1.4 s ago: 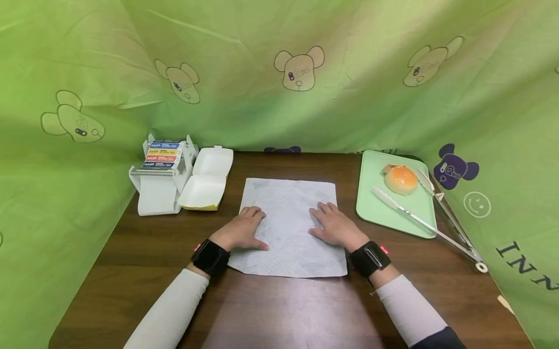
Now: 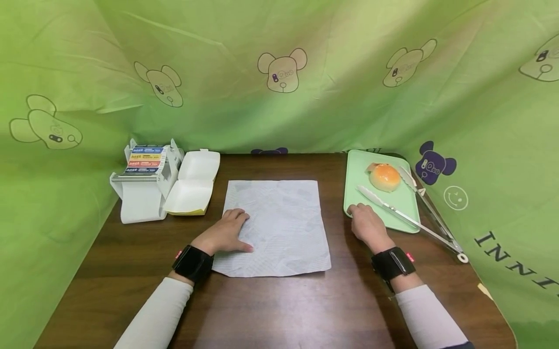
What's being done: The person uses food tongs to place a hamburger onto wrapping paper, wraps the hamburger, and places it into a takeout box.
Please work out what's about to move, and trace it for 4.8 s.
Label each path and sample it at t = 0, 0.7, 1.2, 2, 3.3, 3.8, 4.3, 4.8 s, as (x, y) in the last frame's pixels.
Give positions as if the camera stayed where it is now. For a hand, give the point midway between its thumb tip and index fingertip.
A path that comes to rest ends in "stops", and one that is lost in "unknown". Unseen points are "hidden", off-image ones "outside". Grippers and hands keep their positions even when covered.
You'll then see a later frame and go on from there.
metal tongs with white tips: (417, 210) (417, 210) (417, 210) (408, 213) (407, 207) (406, 206) (404, 201) (368, 202)
hamburger: (384, 176) (384, 176) (384, 176) (384, 176) (378, 181) (377, 181) (372, 173) (334, 176)
right hand: (357, 220) (354, 225) (361, 217) (433, 234) (434, 224) (434, 224) (430, 220) (399, 220)

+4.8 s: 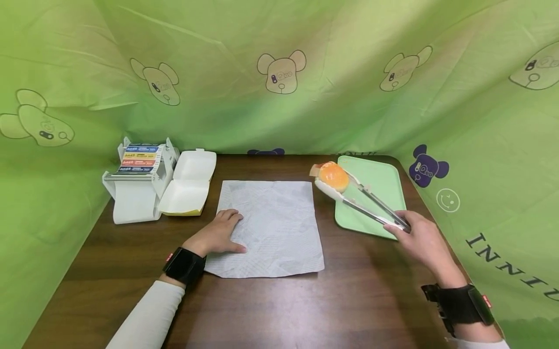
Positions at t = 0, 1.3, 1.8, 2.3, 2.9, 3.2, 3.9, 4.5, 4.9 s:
metal tongs with white tips: (366, 204) (308, 226) (305, 228) (305, 229) (315, 225) (327, 218) (380, 201) (392, 200) (392, 204)
hamburger: (333, 177) (271, 210) (268, 213) stops
right hand: (396, 221) (336, 241) (332, 241) (331, 241) (337, 237) (352, 232) (405, 214) (416, 216) (415, 217)

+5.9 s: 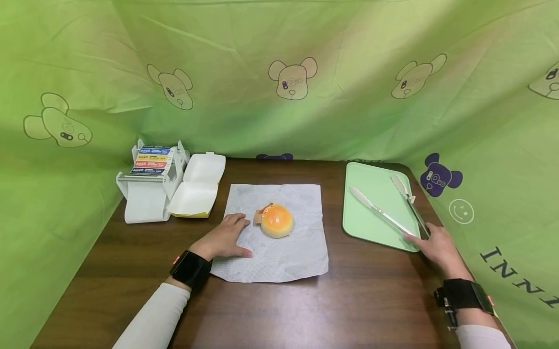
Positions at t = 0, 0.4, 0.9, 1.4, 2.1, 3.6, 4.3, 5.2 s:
left hand: (250, 241) (250, 241) (250, 240) (249, 240) (248, 240) (246, 230) (253, 193) (259, 181)
right hand: (422, 233) (426, 224) (356, 208) (302, 212) (296, 216) (301, 238) stops

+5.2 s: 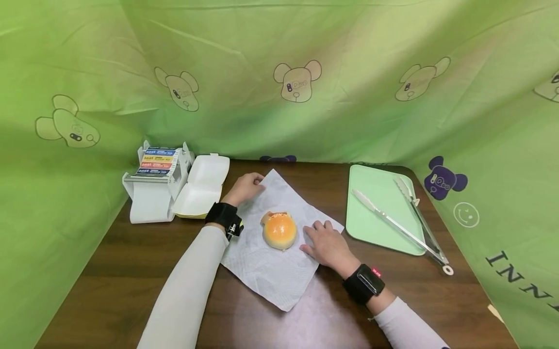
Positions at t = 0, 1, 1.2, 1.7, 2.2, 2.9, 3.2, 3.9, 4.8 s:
white wrapping paper: (278, 240) (277, 251) (277, 252) (277, 251) (277, 252) (277, 252) (275, 252) (274, 252) (271, 236)
left hand: (263, 182) (267, 232) (266, 238) (269, 246) (283, 243) stops
right hand: (304, 241) (304, 241) (304, 241) (303, 241) (303, 241) (305, 241) (296, 264) (293, 301) (286, 229)

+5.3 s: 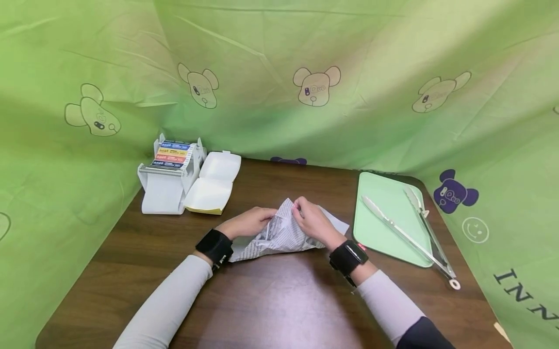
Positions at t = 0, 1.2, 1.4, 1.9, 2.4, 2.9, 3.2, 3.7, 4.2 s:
left hand: (276, 223) (285, 236) (285, 237) (283, 239) (282, 240) (288, 236) (287, 237) stops
right hand: (294, 211) (285, 216) (286, 216) (294, 238) (294, 237) (301, 230) (327, 223) (337, 237) (326, 223)

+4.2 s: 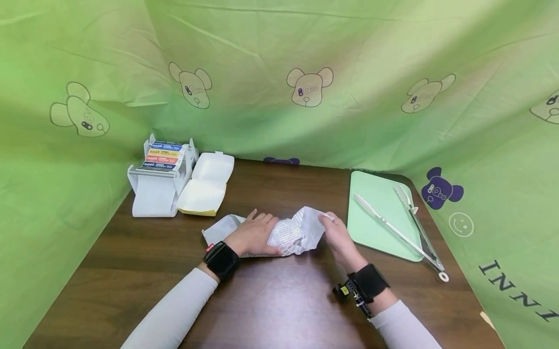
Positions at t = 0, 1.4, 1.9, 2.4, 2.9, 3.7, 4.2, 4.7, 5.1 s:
white wrapping paper: (284, 235) (281, 236) (277, 237) (275, 237) (274, 237) (270, 237) (270, 238) (266, 249) (269, 253)
left hand: (280, 240) (281, 239) (279, 235) (274, 228) (271, 229) (264, 240) (267, 239) (264, 245) (261, 246)
right hand: (322, 221) (284, 233) (278, 232) (277, 231) (276, 232) (277, 236) (278, 236) (282, 233) (283, 229)

